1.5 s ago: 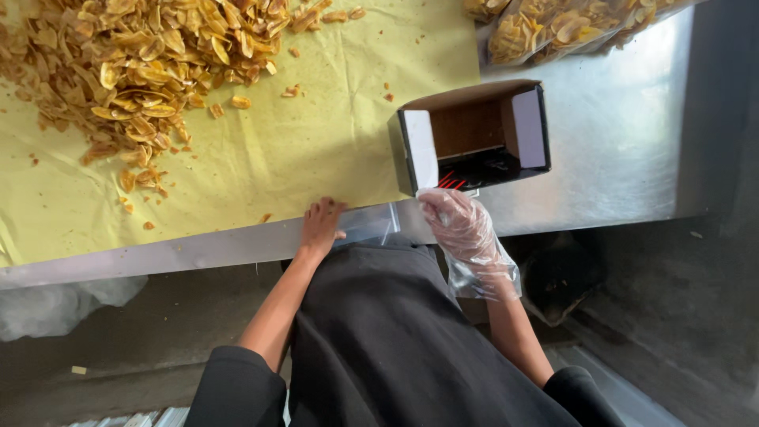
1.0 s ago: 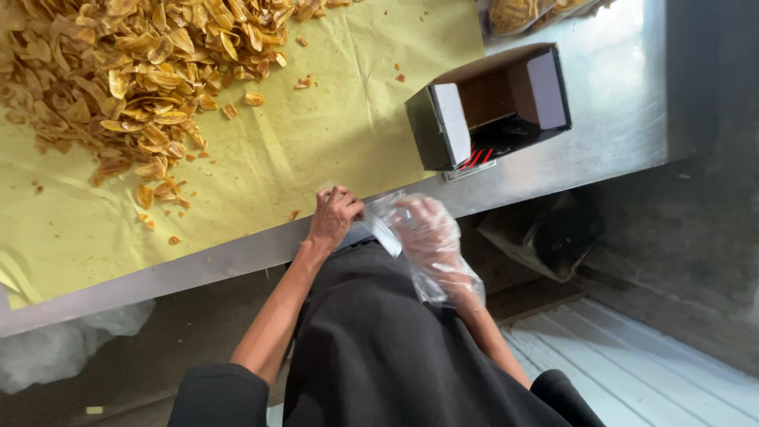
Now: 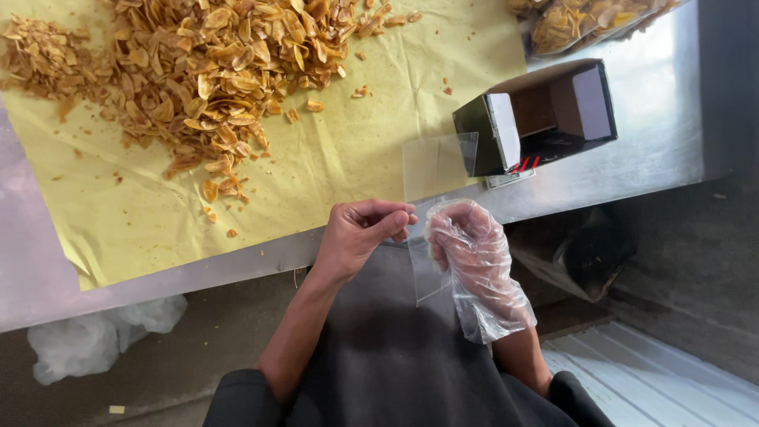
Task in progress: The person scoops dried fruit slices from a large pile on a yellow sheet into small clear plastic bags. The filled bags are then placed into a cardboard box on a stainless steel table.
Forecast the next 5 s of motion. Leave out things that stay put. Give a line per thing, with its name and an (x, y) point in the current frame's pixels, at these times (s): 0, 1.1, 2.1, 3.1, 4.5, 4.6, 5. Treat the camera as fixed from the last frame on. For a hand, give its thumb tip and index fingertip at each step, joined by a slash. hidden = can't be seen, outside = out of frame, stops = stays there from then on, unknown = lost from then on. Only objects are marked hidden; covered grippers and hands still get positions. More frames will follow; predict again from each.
small clear plastic bag: (436, 211) (450, 237) (449, 239) (427, 211) (423, 153) (438, 161) (396, 203)
left hand: (401, 215)/(410, 208) (415, 243)/(421, 238) (418, 239)/(420, 236) (405, 202)/(412, 199) (432, 243)/(457, 205) (430, 240)/(459, 206) (373, 217)/(370, 177)
right hand: (435, 219)/(437, 223) (445, 242)/(447, 248) (443, 242)/(446, 249) (437, 223)/(436, 219) (441, 158)/(433, 151) (442, 151)/(437, 123) (375, 205)/(373, 197)

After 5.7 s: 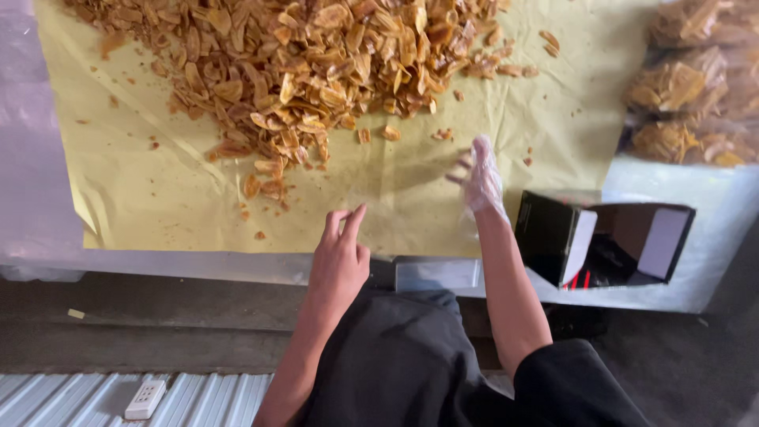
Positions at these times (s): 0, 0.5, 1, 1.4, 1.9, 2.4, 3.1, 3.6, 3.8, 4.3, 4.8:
small clear plastic bag: (372, 222) (371, 203) (379, 164) (382, 147) (379, 151) (364, 145) (357, 141) (361, 140) (357, 147) (359, 142) (405, 187)
handful of dried fruit slices: hidden (413, 34) (402, 26) (442, 76) (396, 151) (362, 139) hidden hidden hidden hidden hidden
handful of dried fruit slices: hidden hidden hidden hidden hidden hidden (374, 84) (402, 95) (364, 130) hidden hidden
left hand: (357, 245)/(361, 208) (355, 227)/(355, 185) (366, 190)/(363, 143) (377, 174)/(364, 128) (373, 170)/(357, 124) (360, 172)/(342, 125) (355, 174)/(336, 128) (358, 169)/(342, 121) (357, 170)/(341, 125) (349, 172)/(338, 123) (393, 214)/(402, 172)
right hand: (480, 142)/(479, 139) (400, 38)/(432, 25) (400, 53)/(416, 31) (436, 89)/(444, 55) (379, 166)/(387, 127) (402, 135)/(410, 100) (371, 70)/(390, 57) (385, 103)/(403, 73) (356, 150)/(363, 114) (373, 139)/(378, 113) (433, 208)/(443, 212)

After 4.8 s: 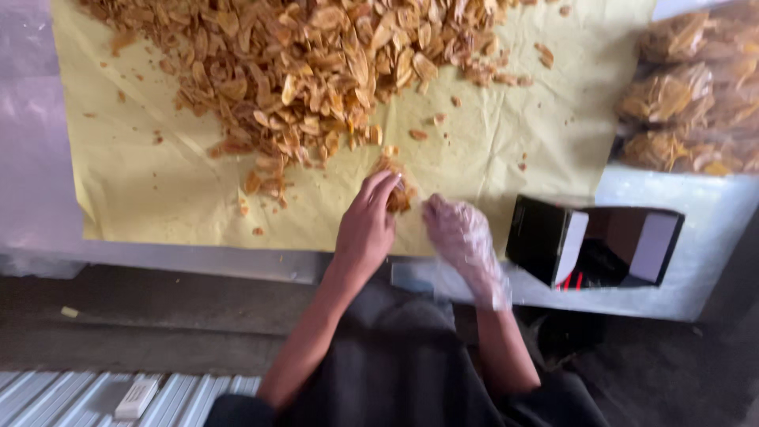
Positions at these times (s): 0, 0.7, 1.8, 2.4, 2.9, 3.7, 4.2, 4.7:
small clear plastic bag: (397, 190) (439, 242) (617, 260) (566, 223) stops
handful of dried fruit slices: hidden hidden hidden hidden hidden hidden (327, 72) (412, 157)
left hand: (386, 215)/(394, 175) (426, 254)/(441, 236) (602, 247)/(632, 238) (525, 245)/(539, 230) (312, 286)/(313, 276) (255, 290)/(257, 279) (259, 281)/(261, 272) (271, 257)/(273, 248)
right hand: (424, 210)/(434, 215) (446, 250)/(460, 259) (638, 292)/(628, 309) (572, 338)/(562, 350) (407, 315)/(418, 311) (364, 127)/(376, 120) (323, 75)/(337, 59) (414, 171)/(433, 145)

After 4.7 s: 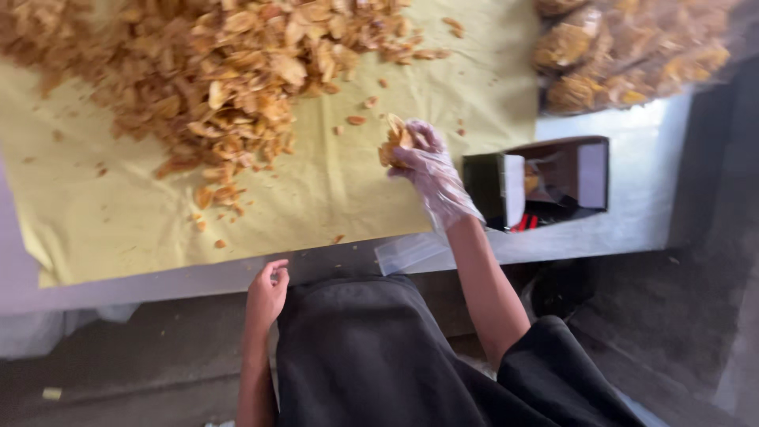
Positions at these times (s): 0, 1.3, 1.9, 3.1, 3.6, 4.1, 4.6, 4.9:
small clear plastic bag: (541, 178) (556, 179) (556, 177) (545, 172) stops
handful of dried fruit slices: (396, 140) (576, 161) (568, 175) hidden hidden hidden hidden hidden
left hand: (285, 268)/(285, 261) (541, 177)/(553, 153) (543, 185)/(559, 149) (445, 174)/(456, 161) (314, 300)/(315, 295) (299, 307)/(300, 301) (290, 323)/(291, 315) (280, 325)/(282, 317)
right hand: (401, 151)/(412, 126) (574, 170)/(592, 153) (565, 182)/(573, 165) (634, 197)/(638, 190) (456, 268)/(454, 265) (397, 227)/(394, 224) (313, 133)/(319, 117) (271, 94)/(282, 92)

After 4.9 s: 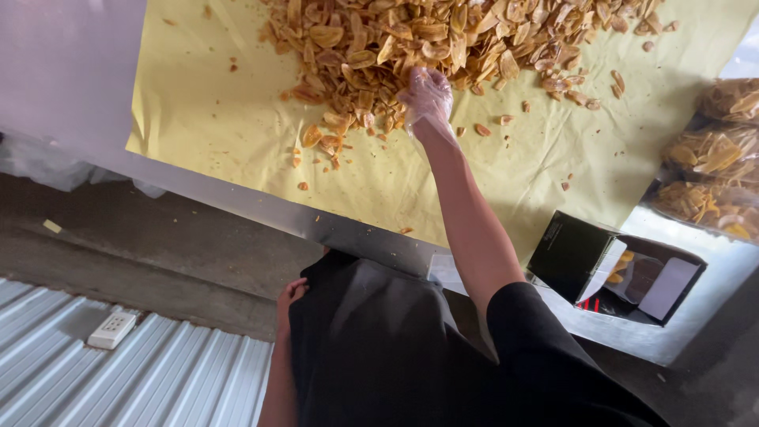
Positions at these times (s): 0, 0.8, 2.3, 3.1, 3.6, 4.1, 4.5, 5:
handful of dried fruit slices: (421, 71) (570, 191) (662, 283) (666, 283) hidden hidden hidden hidden
left hand: (303, 281)/(306, 274) (335, 251)/(336, 248) (355, 250)/(352, 249) (345, 246)/(340, 251) (343, 245)/(338, 251) (343, 246)/(336, 254) (346, 247)/(344, 246) (348, 251)/(346, 248)
right hand: (415, 68)/(422, 69) (579, 200)/(579, 198) (661, 286)/(673, 289) (659, 284)/(673, 284) (663, 288)/(671, 286) (672, 299)/(677, 296) (673, 303)/(681, 300) (614, 282)/(623, 275)

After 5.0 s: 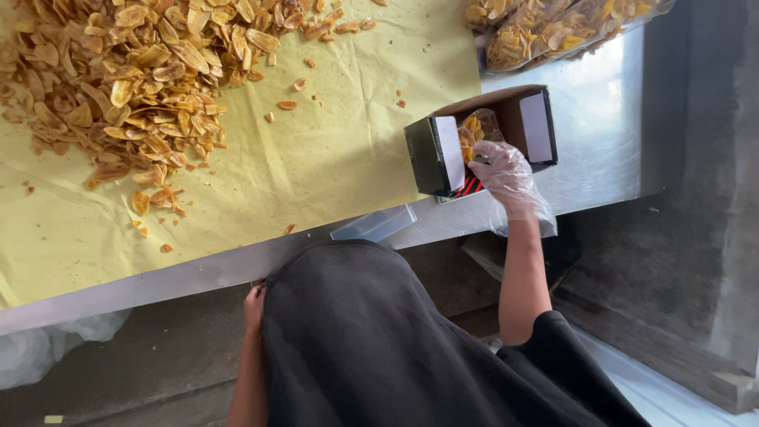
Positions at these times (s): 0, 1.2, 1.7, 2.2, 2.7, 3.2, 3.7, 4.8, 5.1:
small clear plastic bag: (478, 134) (567, 127) (575, 55) stops
small clear plastic bag: hidden hidden hidden (378, 225) (373, 230) (363, 241) (348, 254) (320, 251) (317, 243)
left hand: (267, 276)/(270, 274) (296, 267)/(289, 260) (291, 267)/(286, 261) (353, 242)/(344, 215) (342, 227)/(344, 222) (309, 211)/(307, 199) (296, 234)/(306, 224) (269, 255)/(257, 234) (275, 257)/(268, 242)
right hand: (476, 161)/(479, 150) (592, 112)/(590, 116) (602, 85)/(606, 78) (492, 221)/(491, 215) (423, 230)/(422, 222) (351, 223)/(347, 221) (314, 238)/(313, 234) (299, 242)/(292, 236) (313, 247)/(300, 241)

